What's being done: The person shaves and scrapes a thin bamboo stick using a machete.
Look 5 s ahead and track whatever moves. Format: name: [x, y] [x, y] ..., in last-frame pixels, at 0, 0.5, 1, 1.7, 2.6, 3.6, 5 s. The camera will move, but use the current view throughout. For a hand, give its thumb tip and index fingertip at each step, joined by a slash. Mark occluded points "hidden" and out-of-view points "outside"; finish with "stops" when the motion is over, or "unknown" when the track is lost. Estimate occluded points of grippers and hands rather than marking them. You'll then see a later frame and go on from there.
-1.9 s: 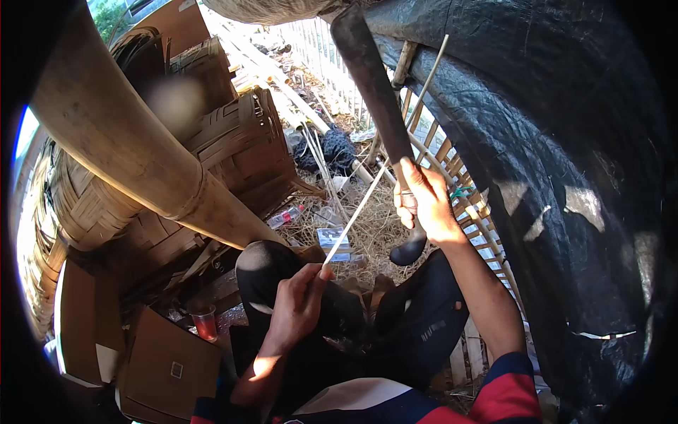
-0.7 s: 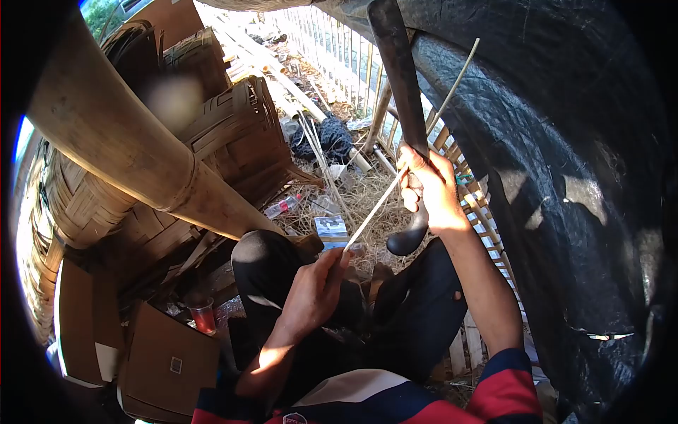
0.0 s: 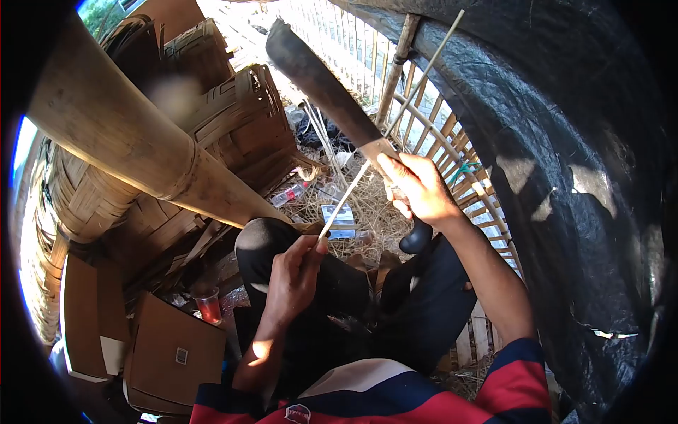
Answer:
machete with black handle: [356, 127] [333, 147] [357, 133] [429, 105] [398, 111] [331, 161] [317, 165]
thin bamboo stick: [377, 152] [370, 147] [379, 147] [414, 156] [393, 151] [375, 144] [380, 143]
left hand: [323, 245]/[322, 247] [331, 231]/[333, 238] [343, 224]/[342, 233] [360, 248]/[364, 242] [340, 244]/[344, 245] [343, 228]/[346, 229] [342, 230]/[345, 246]
right hand: [385, 162]/[387, 185] [367, 180]/[371, 200] [383, 170]/[385, 194] [430, 134]/[416, 149] [413, 144]/[409, 172] [368, 194]/[380, 220] [367, 191]/[380, 218]

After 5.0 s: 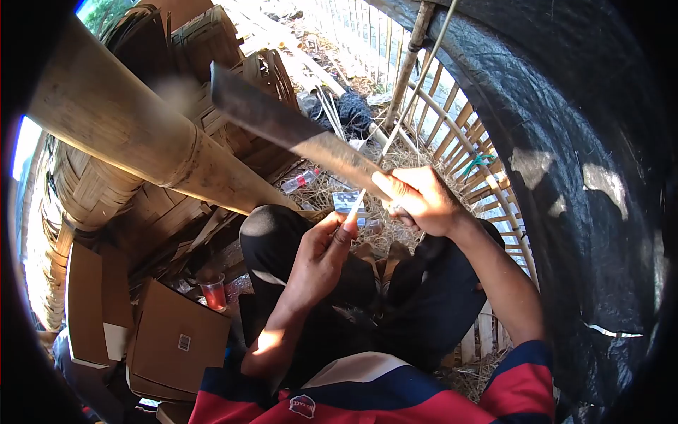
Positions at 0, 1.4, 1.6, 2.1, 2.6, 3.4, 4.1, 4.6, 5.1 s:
machete with black handle: [328, 151] [341, 137] [324, 154] [341, 139] [409, 101] [454, 82] [436, 79] [415, 89] [366, 127]
thin bamboo stick: [396, 129] [394, 129] [398, 125] [390, 129] [406, 136] [378, 167] [396, 157] [396, 147] [398, 145]
left hand: [353, 221]/[356, 238] [353, 225]/[362, 235] [361, 218]/[370, 228] [357, 223]/[367, 232] [357, 232]/[360, 221] [312, 246]/[312, 230] [314, 244]/[318, 240] [322, 239]/[329, 234] [338, 223]/[344, 216]
right hand: [381, 179]/[394, 208] [385, 174]/[389, 201] [377, 182]/[386, 213] [379, 175]/[383, 199] [428, 143]/[419, 161] [458, 123]/[448, 136] [448, 112]/[434, 145] [435, 127]/[428, 161] [404, 162]/[410, 193]

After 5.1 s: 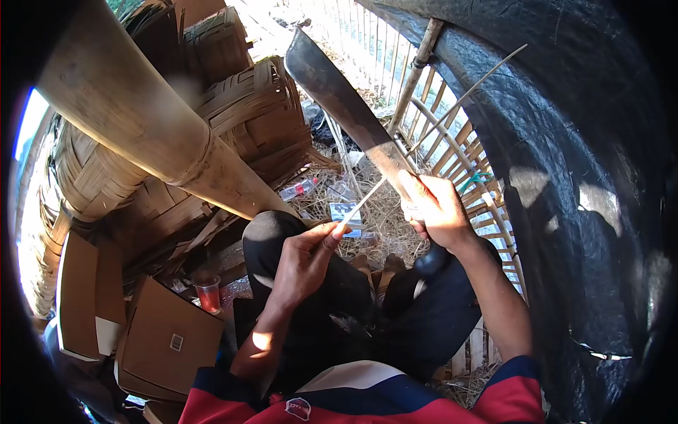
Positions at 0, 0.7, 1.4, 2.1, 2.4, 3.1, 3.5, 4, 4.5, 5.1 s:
machete with black handle: [374, 142] [434, 113] [431, 114] [398, 137] [367, 146] [361, 156] [355, 146] [326, 172] [353, 147] [361, 148]
thin bamboo stick: [403, 161] [419, 168] [416, 163] [413, 161] [408, 156] [410, 160] [404, 152] [401, 141] stops
left hand: [342, 233]/[347, 227] [351, 246]/[356, 236] [345, 242]/[349, 229] [350, 236]/[350, 225] [352, 230]/[351, 215] [357, 232]/[358, 226] [356, 231]/[370, 233] stops
right hand: [408, 177]/[412, 207] [447, 139]/[430, 159] [448, 142]/[434, 168] [419, 166]/[420, 192] [404, 182]/[409, 206] [394, 196]/[397, 210] [393, 190]/[396, 209] [380, 205]/[389, 224] [395, 199]/[396, 215] [393, 190]/[396, 214]

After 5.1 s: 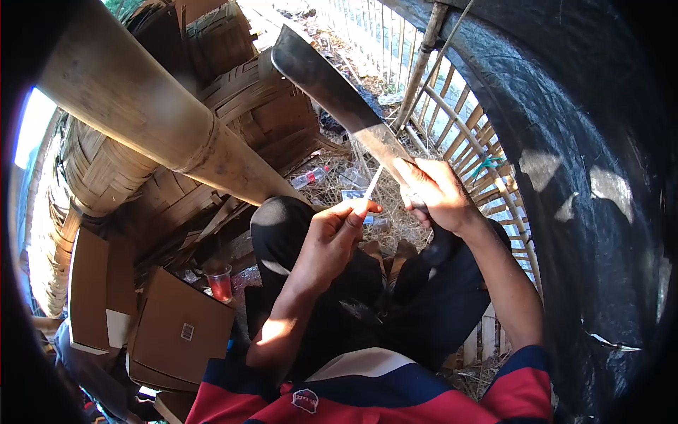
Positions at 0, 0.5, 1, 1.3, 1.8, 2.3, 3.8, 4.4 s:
machete with black handle: [366, 128] [329, 163] [362, 222] [367, 186] [376, 197] [377, 204] [498, 111] [432, 92]
thin bamboo stick: [408, 117] [405, 119] [408, 132] [383, 134] [386, 146] [388, 158] [414, 228] [388, 223]
left hand: [365, 209]/[380, 210] [361, 210]/[372, 225] [363, 231]/[371, 246] [351, 233]/[356, 251] [352, 230]/[353, 253] [355, 244]/[356, 266] [350, 305]/[342, 312] [381, 241]/[383, 250]
right hand: [400, 170]/[404, 195] [399, 187]/[407, 182] [413, 204]/[408, 177] [430, 187]/[433, 172] [441, 182]/[444, 163] [432, 187]/[432, 176] [483, 133]/[476, 145] [432, 152]/[423, 173]

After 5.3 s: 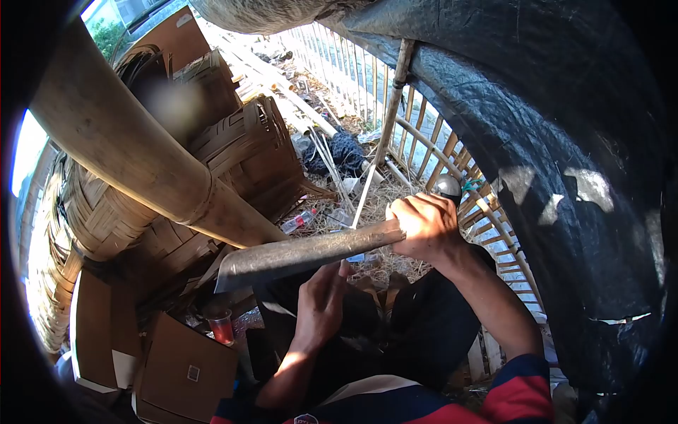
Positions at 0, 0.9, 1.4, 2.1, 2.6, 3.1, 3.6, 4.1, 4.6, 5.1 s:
machete with black handle: [347, 243] [370, 186] [355, 223] [358, 220] [393, 151] [334, 280] [337, 274] [347, 229] [378, 160] [334, 267]
thin bamboo stick: [347, 252] [344, 265] [336, 274] [341, 282] [323, 278] [334, 275] [338, 276] [327, 280] [319, 282] [334, 278]
left hand: [343, 268]/[350, 272] [339, 295]/[345, 301] [330, 300]/[339, 311] [335, 305]/[343, 319] [319, 302]/[326, 315] [327, 295]/[331, 312] [336, 292]/[339, 310] [327, 292]/[326, 309] [316, 300]/[318, 318] [334, 293]/[333, 312]
right hand: [397, 222]/[401, 217] [425, 196]/[426, 190] [410, 220]/[408, 211] [408, 221]/[407, 214] [428, 183]/[438, 188] [373, 254]/[373, 245] [378, 258]/[379, 247] [405, 226]/[402, 213] [424, 191]/[433, 192] [379, 243]/[381, 234]

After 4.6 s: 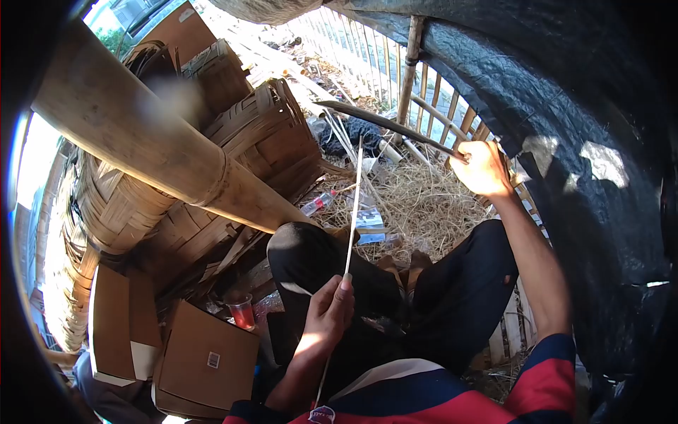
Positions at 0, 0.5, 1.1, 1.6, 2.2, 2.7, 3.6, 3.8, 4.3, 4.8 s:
machete with black handle: [403, 130] [363, 241] [372, 205] [375, 235] [398, 132] [371, 209] [390, 174] [374, 232] [382, 211] [409, 123]
thin bamboo stick: [349, 259] [364, 254] [370, 257] [375, 259] [377, 252] [366, 251] [363, 259] [370, 258] [374, 261] [372, 250]
left hand: [345, 277]/[348, 298] [365, 270]/[364, 290] [365, 278]/[366, 303] [372, 280]/[373, 303] [375, 273]/[378, 291] [366, 273]/[365, 288] [361, 281]/[364, 300] [367, 281]/[367, 299] [372, 282]/[371, 301] [370, 274]/[373, 289]
right hand: [452, 160]/[460, 162] [410, 214]/[412, 205] [431, 195]/[430, 183] [424, 209]/[426, 204] [450, 163]/[453, 164] [433, 195]/[431, 181] [449, 177]/[449, 166] [430, 205]/[423, 195] [435, 193]/[433, 183] [457, 155]/[469, 159]

